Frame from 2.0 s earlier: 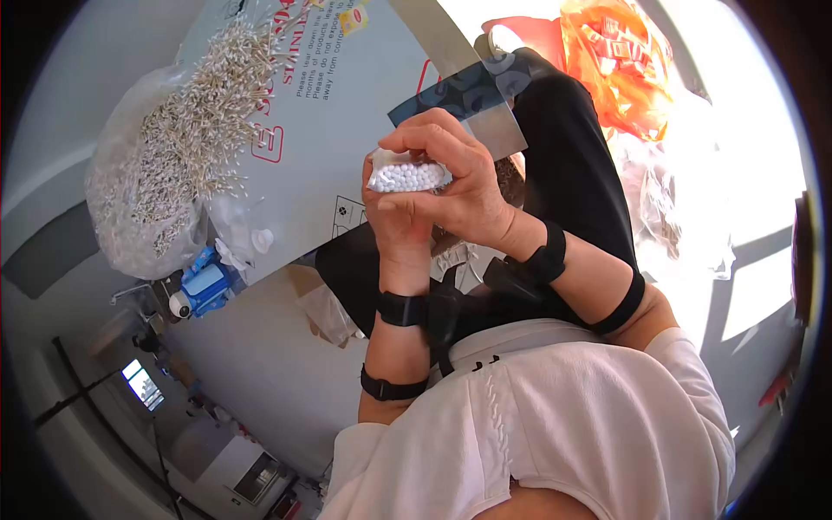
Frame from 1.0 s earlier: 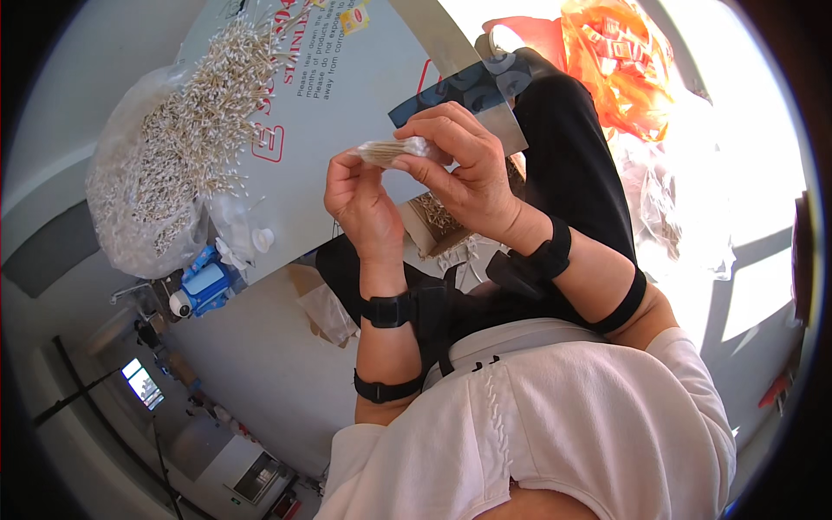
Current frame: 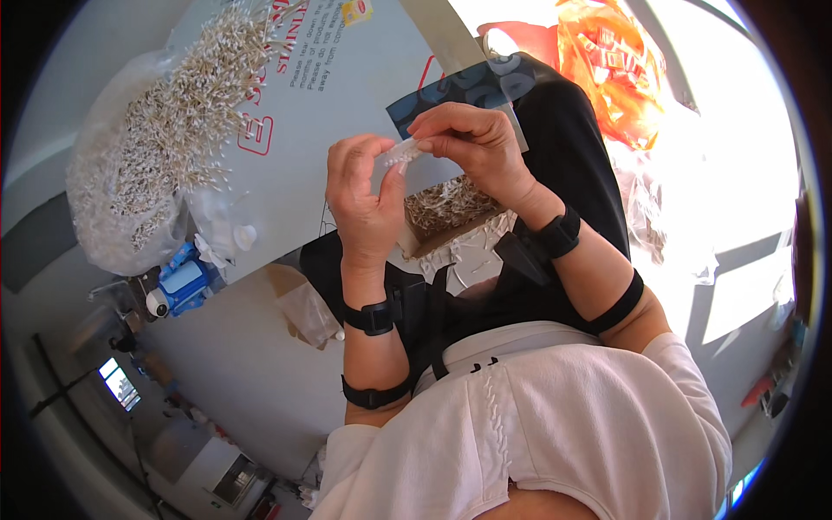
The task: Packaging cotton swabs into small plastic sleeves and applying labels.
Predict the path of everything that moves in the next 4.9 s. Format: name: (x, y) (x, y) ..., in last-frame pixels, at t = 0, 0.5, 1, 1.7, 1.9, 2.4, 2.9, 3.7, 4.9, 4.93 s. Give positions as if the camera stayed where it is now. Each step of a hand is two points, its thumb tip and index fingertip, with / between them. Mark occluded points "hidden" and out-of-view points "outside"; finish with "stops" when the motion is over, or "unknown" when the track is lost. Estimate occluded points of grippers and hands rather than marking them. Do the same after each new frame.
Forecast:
clear packet of cotton swabs with yellow label: (403, 153) (405, 150) (413, 154) (404, 157) (409, 160) (415, 169) (439, 154) (445, 144) (431, 146) (431, 147)
left hand: (397, 161)/(390, 148) (387, 163)/(385, 158) (398, 166)/(400, 153) (353, 176)/(345, 170) (399, 165)/(393, 158) (397, 165)/(393, 164) (414, 154)/(408, 159) (414, 141)/(416, 143) (387, 135)/(387, 149) (389, 136)/(388, 150)
right hand: (424, 143)/(418, 138) (426, 140)/(424, 139) (426, 159)/(426, 154) (432, 148)/(435, 143) (424, 154)/(430, 151) (437, 152)/(439, 148) (461, 114)/(462, 114) (459, 112)/(443, 117) (445, 115)/(433, 117) (443, 117)/(433, 114)

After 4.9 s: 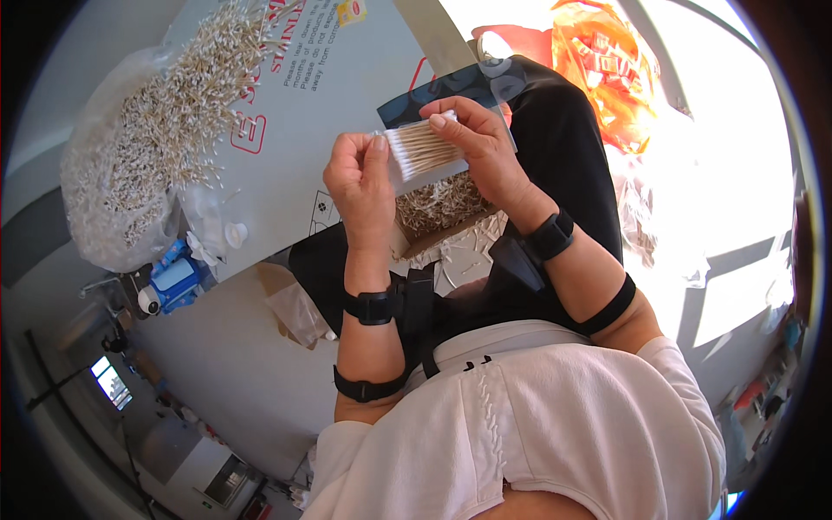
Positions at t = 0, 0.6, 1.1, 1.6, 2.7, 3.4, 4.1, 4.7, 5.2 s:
clear packet of cotton swabs with yellow label: (422, 147) (426, 156) (420, 159) (417, 155) (410, 134) (427, 133) (414, 139) (646, 82) hidden
left hand: (381, 136)/(380, 149) (414, 154)/(407, 149) (400, 160)/(400, 157) (387, 157)/(376, 153) (352, 130)/(373, 142) (347, 138)/(383, 153) (380, 139)/(374, 158) (395, 132)/(406, 145) (252, 210)/(252, 212)
right hand: (435, 117)/(425, 115) (423, 138)/(425, 134) (422, 148)/(427, 143) (432, 133)/(438, 132) (440, 139)/(421, 122) (450, 105)/(434, 111) (433, 118)/(417, 120) (630, 95)/(614, 96) (534, 94)/(520, 89)

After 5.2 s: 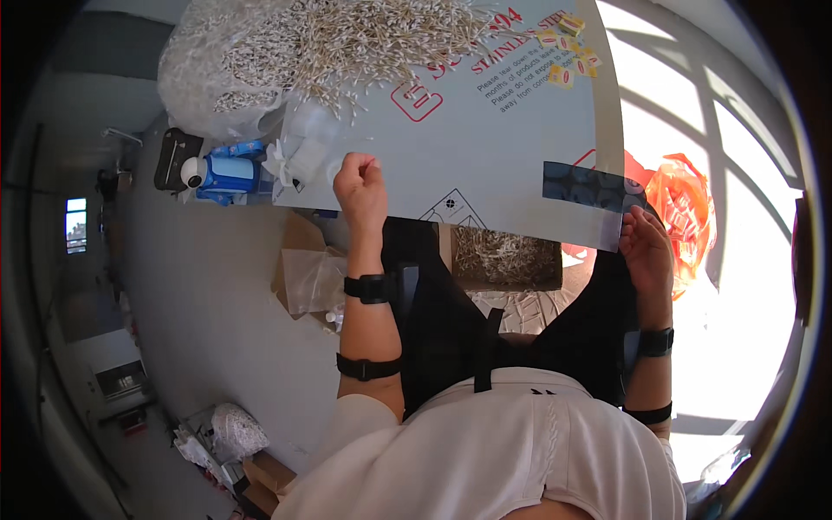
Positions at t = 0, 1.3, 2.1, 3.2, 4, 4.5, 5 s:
empty clear plastic sleeve: hidden (299, 143) (578, 222) (621, 237) (659, 197) (660, 199) (647, 199)
left hand: (377, 162)/(375, 163) (311, 158)/(305, 158) (551, 235)/(553, 238) (596, 236)/(582, 239) (647, 176)/(650, 170) (634, 178)/(640, 176) (632, 176)/(627, 176)
right hand: (642, 218)/(635, 209) (552, 226)/(548, 220) (566, 230)/(565, 226) (611, 237)/(615, 249) (652, 199)/(646, 201) (637, 203)/(631, 204) (622, 204)/(622, 213)

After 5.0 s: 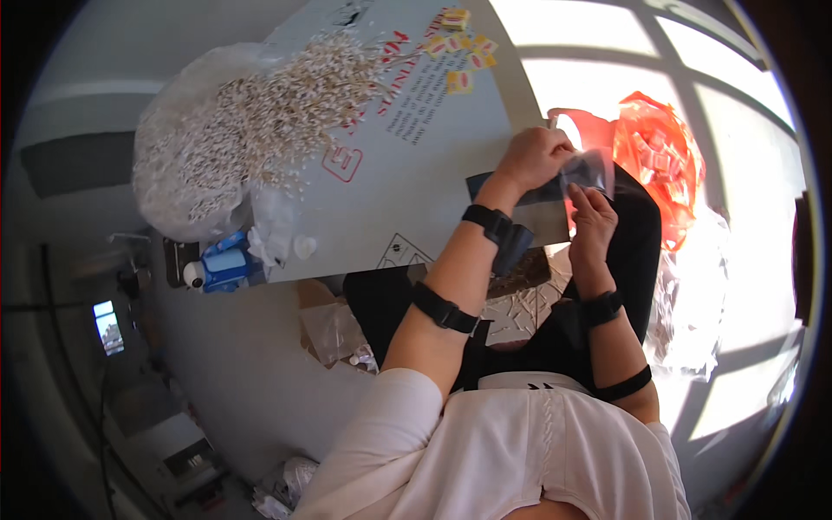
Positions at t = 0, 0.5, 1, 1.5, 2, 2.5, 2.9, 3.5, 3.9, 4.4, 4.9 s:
empty clear plastic sleeve: (586, 175) (574, 177) (574, 182) (568, 176) stops
loose heap of cotton swabs: (325, 81) (325, 81) (325, 81) (325, 81) (337, 82) (328, 86) (346, 103) (340, 101) (343, 121) stops
left hand: (569, 153)/(566, 153) (561, 165)/(553, 158) (565, 169)/(555, 151) (401, 137)/(388, 131) (324, 85)/(288, 77) (299, 110)/(279, 106) (337, 141)/(326, 124) (391, 158)/(370, 141) (426, 195)/(418, 180) (410, 173)/(411, 152) (400, 173)/(394, 163)
right hand: (569, 185)/(572, 195) (562, 187)/(566, 199) (570, 197)/(577, 214) (504, 222)/(517, 230) (470, 227)/(478, 228) (464, 223)/(473, 222) (459, 216)/(468, 207) (458, 209)/(451, 197) (460, 211)/(459, 195) (438, 174)/(439, 157) (465, 175)/(464, 173)

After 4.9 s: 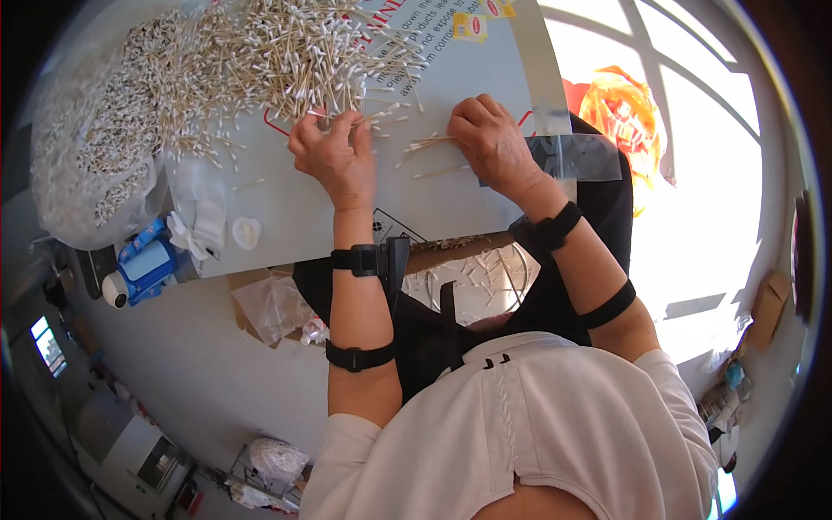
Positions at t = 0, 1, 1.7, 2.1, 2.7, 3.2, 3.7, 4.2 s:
small bunch of cotton swabs: (429, 142) (419, 133) (438, 145) (444, 140) (441, 144) (456, 142) (432, 144) (432, 138)
left hand: (369, 127)/(363, 114) (398, 144)/(391, 114) (411, 142)/(411, 132) (416, 138)/(417, 109) (422, 115)/(418, 106) (448, 137)/(451, 128) (385, 174)/(400, 146) (404, 137)/(403, 115)
right hand: (458, 135)/(459, 132) (435, 151)/(439, 120) (473, 159)/(478, 158) (472, 144)/(479, 136) (523, 147)/(518, 143) (520, 170)/(520, 165) (481, 161)/(463, 132) (474, 115)/(473, 114)

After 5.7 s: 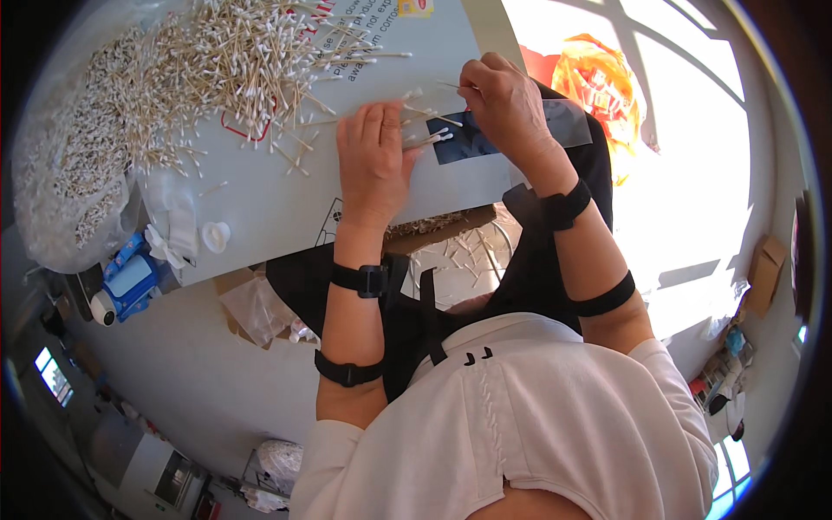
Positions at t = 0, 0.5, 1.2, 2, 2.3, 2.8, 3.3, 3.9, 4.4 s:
small bunch of cotton swabs: (412, 125) (419, 121) (407, 129) (421, 128) (426, 128) (432, 127) (427, 124) (431, 124) (436, 123)
left hand: (416, 156)/(395, 99) (448, 157)/(398, 100) (377, 134)/(336, 106) (432, 156)/(407, 96) (441, 161)/(412, 103) (447, 163)/(416, 100) (395, 109)/(365, 77) (411, 130)/(368, 86) (443, 141)/(398, 90)
right hand: (463, 95)/(470, 93) (453, 118)/(451, 111) (440, 103)/(427, 79) (447, 135)/(445, 131) (448, 135)/(446, 129) (459, 98)/(451, 84) (453, 95)/(446, 71) (481, 92)/(471, 73) (483, 100)/(470, 80)

